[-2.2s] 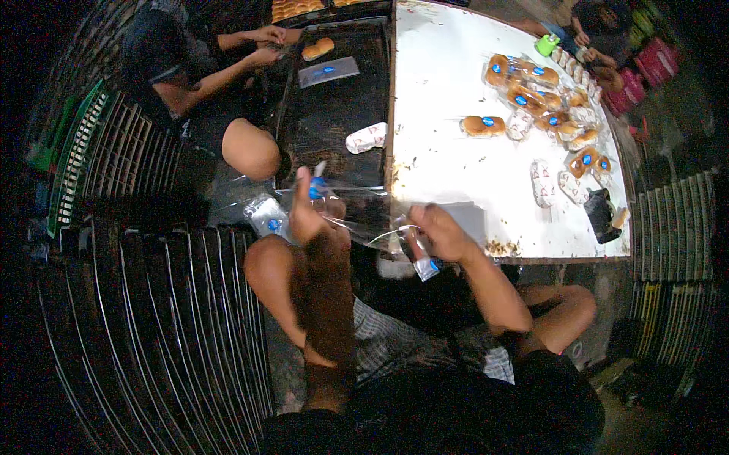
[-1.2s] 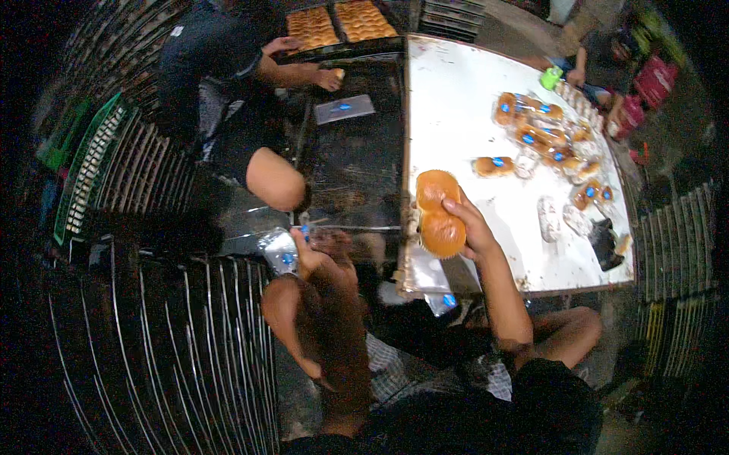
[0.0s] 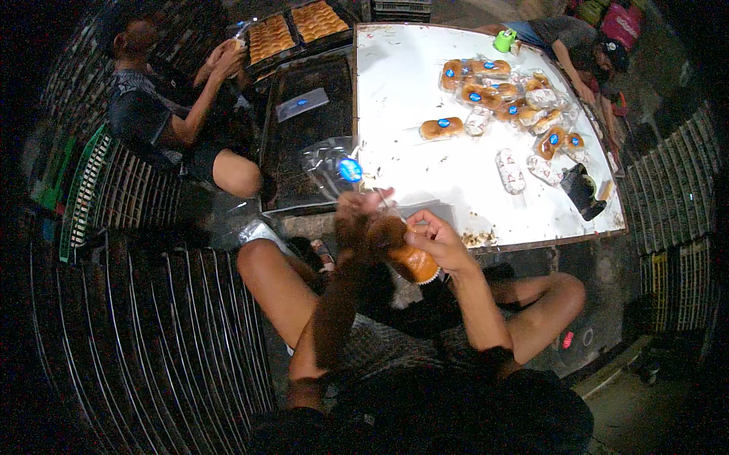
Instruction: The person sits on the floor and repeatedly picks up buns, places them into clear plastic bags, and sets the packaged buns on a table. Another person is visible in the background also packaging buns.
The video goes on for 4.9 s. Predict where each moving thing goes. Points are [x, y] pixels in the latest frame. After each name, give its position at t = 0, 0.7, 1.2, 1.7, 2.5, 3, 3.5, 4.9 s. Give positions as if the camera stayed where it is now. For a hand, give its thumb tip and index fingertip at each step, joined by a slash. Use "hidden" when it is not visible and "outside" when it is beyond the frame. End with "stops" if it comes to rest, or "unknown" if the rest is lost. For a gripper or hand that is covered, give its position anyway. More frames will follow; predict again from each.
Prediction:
golden double bun in paper liner: [404, 250] [379, 224] [371, 216] [372, 220] [359, 205] [419, 207] [465, 192] [521, 144]
clear plastic bag with blue logo: [342, 173] [311, 179] [315, 181] [317, 179] [350, 195] [417, 206] [465, 190] [521, 144]
left hand: [363, 194]/[363, 196] [353, 191]/[351, 194] [346, 196]/[361, 196] [352, 189]/[363, 187] [367, 199]/[379, 199] [412, 228]/[420, 247] [370, 209]/[378, 216] [398, 252]/[380, 249]
right hand: [407, 236]/[408, 225] [385, 251]/[385, 206] [372, 243]/[389, 204] [386, 241]/[395, 210] [391, 236]/[401, 202] [434, 215]/[430, 191] [491, 159]/[486, 157] [427, 231]/[428, 223]

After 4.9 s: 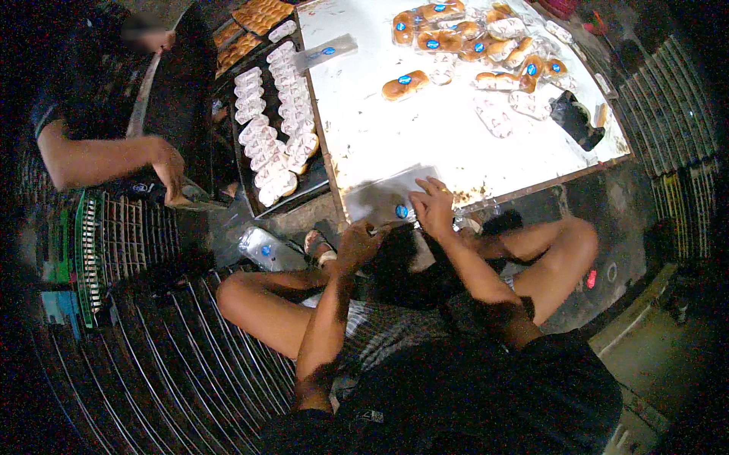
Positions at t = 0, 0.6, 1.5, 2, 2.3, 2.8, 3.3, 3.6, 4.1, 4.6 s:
clear plastic bag with blue logo: [395, 212] [389, 210] [404, 193] [386, 202] [366, 207] [310, 217] [247, 240] [249, 246] [269, 225] [284, 217]
golden double bun in paper liner: [277, 189] [277, 189] [277, 189] [277, 189] [277, 189] [277, 189] [284, 187] [286, 189] [346, 176] [361, 223]
left hand: [388, 228]/[370, 227] [383, 208]/[378, 204] [415, 225]/[416, 227] [375, 194]/[381, 194] [369, 192]/[365, 190] [273, 194]/[283, 203] [233, 245]/[240, 245] [235, 244]/[237, 242] [239, 233]/[251, 227] [237, 220]/[262, 214]
right hand: [415, 197]/[415, 189] [406, 199]/[399, 173] [434, 158]/[426, 146] [396, 206]/[401, 225] [392, 201]/[396, 221] [346, 211]/[361, 231] [291, 194]/[278, 180] [287, 183]/[287, 173] [349, 186]/[343, 147] [371, 233]/[359, 210]

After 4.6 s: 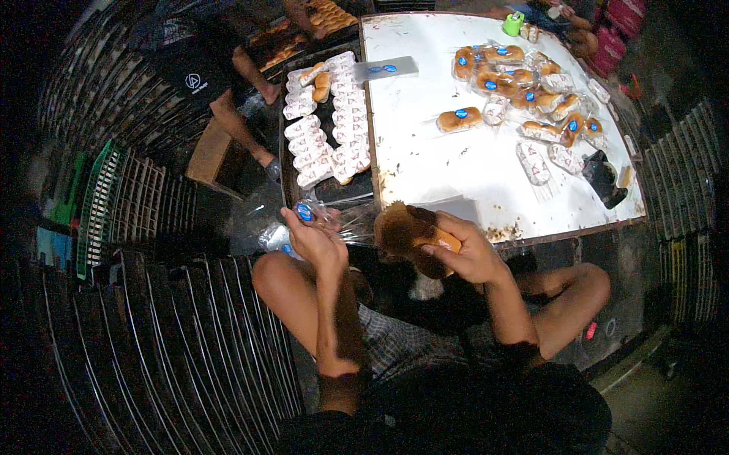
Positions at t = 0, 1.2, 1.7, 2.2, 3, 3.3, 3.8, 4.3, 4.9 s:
clear plastic bag with blue logo: [330, 220] [331, 186] [339, 203] [357, 190] [339, 168] [350, 160] [352, 173] [346, 176] [345, 185]
golden double bun in paper liner: [416, 239] [408, 229] [409, 226] [409, 235] [384, 217] [393, 214] [382, 212] [380, 210] [364, 206]
left hand: [281, 211]/[308, 211] [389, 210]/[386, 204] [416, 225]/[403, 210] [414, 228]/[401, 210] [394, 208]/[392, 199] [378, 203]/[390, 186] [394, 211]/[388, 205] [380, 207]/[402, 205] [377, 216]/[384, 204]
right hand: [426, 250]/[418, 226] [413, 240]/[419, 218] [413, 239]/[424, 218] [420, 240]/[427, 210] [404, 241]/[402, 211] [401, 242]/[399, 218] [412, 249]/[413, 223] [414, 233]/[418, 214] [405, 242]/[420, 213]

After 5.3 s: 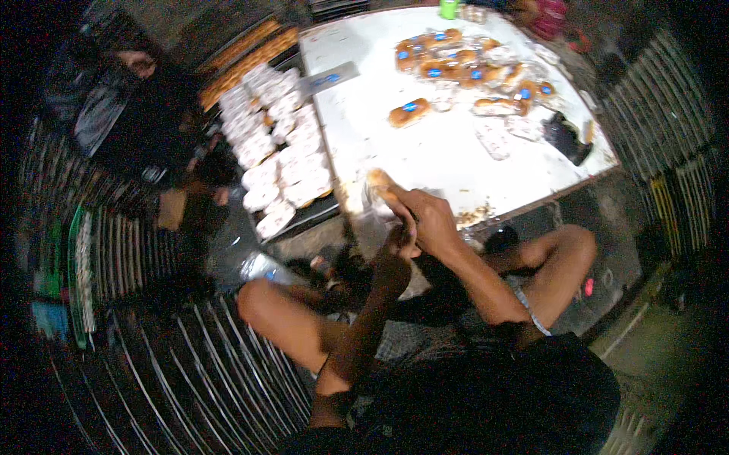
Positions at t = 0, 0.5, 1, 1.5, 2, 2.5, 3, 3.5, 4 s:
clear plastic bag with blue logo: [382, 193] [399, 174] [465, 95] stops
golden double bun in paper liner: [384, 191] [396, 173] [465, 95] stops
clear plastic bag with blue logo: hidden hidden hidden [396, 224] [415, 184] [398, 215] [384, 214] [375, 225] [296, 249]
left hand: [403, 236]/[406, 229] [332, 216]/[345, 220] [327, 207]/[338, 213] [331, 206]/[342, 216] [337, 210]/[349, 217] [400, 233]/[397, 240] [361, 211]/[367, 206] [342, 205]/[347, 213] [242, 242]/[255, 236]
right hand: [406, 218]/[397, 189] [459, 160]/[450, 164] [435, 167]/[436, 151] [400, 239]/[397, 219] [426, 189]/[421, 194] [415, 202]/[422, 210] [410, 197]/[404, 214] [395, 216]/[402, 235] [342, 212]/[357, 232]

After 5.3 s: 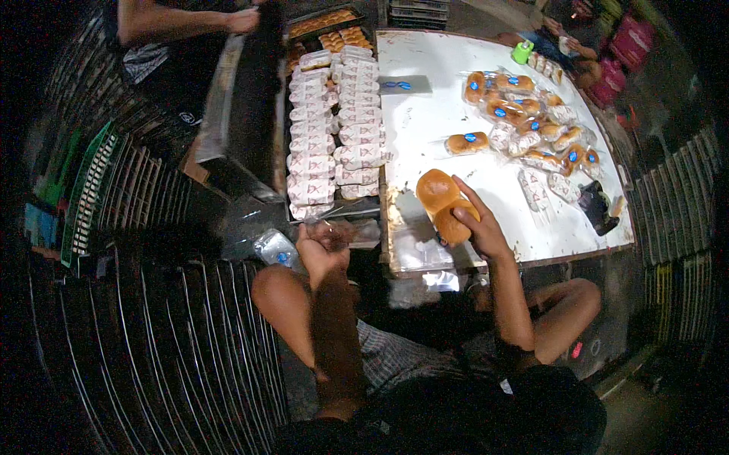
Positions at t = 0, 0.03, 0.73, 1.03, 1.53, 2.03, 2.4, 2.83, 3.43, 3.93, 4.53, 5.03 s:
clear plastic bag with blue logo: [339, 235] [341, 235] [363, 217] [358, 186] [337, 190] [339, 191] [335, 188] [362, 186] [365, 193] [391, 199] [466, 240] [508, 179]
golden double bun in paper liner: [447, 207] [449, 208] [435, 249] [416, 244] [402, 240] [407, 240] [401, 234] [410, 229] [394, 224] [400, 213] [486, 241] [508, 179]
left hand: [302, 223]/[315, 229] [303, 224]/[316, 229] [336, 201]/[356, 202] [413, 210]/[396, 207] [399, 214]/[384, 209] [396, 223]/[394, 210] [407, 223]/[399, 210] [401, 221]/[416, 214] [401, 214]/[405, 214] [416, 230]/[430, 227] [399, 239]/[401, 229] [344, 227]/[346, 232]
right hand: [456, 210]/[452, 185] [459, 217]/[457, 185] [456, 258]/[451, 227] [429, 267]/[435, 231] [416, 266]/[424, 236] [422, 268]/[429, 229] [426, 256]/[428, 230] [426, 264]/[438, 226] [418, 266]/[434, 234] [429, 254]/[449, 218] [485, 231]/[482, 230] [535, 168]/[531, 163]

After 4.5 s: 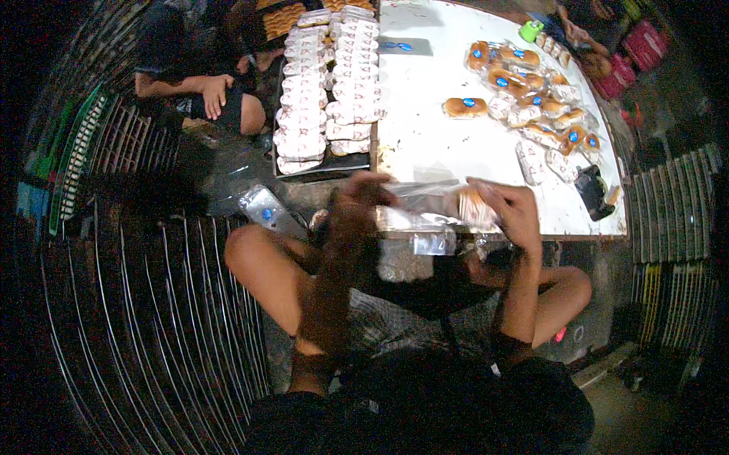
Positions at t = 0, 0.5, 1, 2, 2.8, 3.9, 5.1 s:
clear plastic bag with blue logo: [456, 205] [502, 149] [521, 115] stops
golden double bun in paper liner: [476, 207] [502, 149] [521, 115] stops
golden double bun in paper liner: hidden hidden [318, 231] [322, 210] [355, 101] stops
clear plastic bag with blue logo: hidden [428, 201] [428, 201] [428, 201] [428, 201] [384, 167] [286, 192]
left hand: [385, 193]/[388, 184] [330, 185]/[331, 190] [358, 220]/[350, 223] [316, 213]/[303, 215] [409, 176]/[391, 181] [400, 176]/[400, 177] [245, 195]/[259, 195]
right hand: [476, 192]/[473, 192] [532, 136]/[528, 131] [498, 176]/[496, 171] [482, 195]/[475, 186] [458, 205]/[469, 190] [444, 189]/[430, 183] [307, 164]/[301, 138]

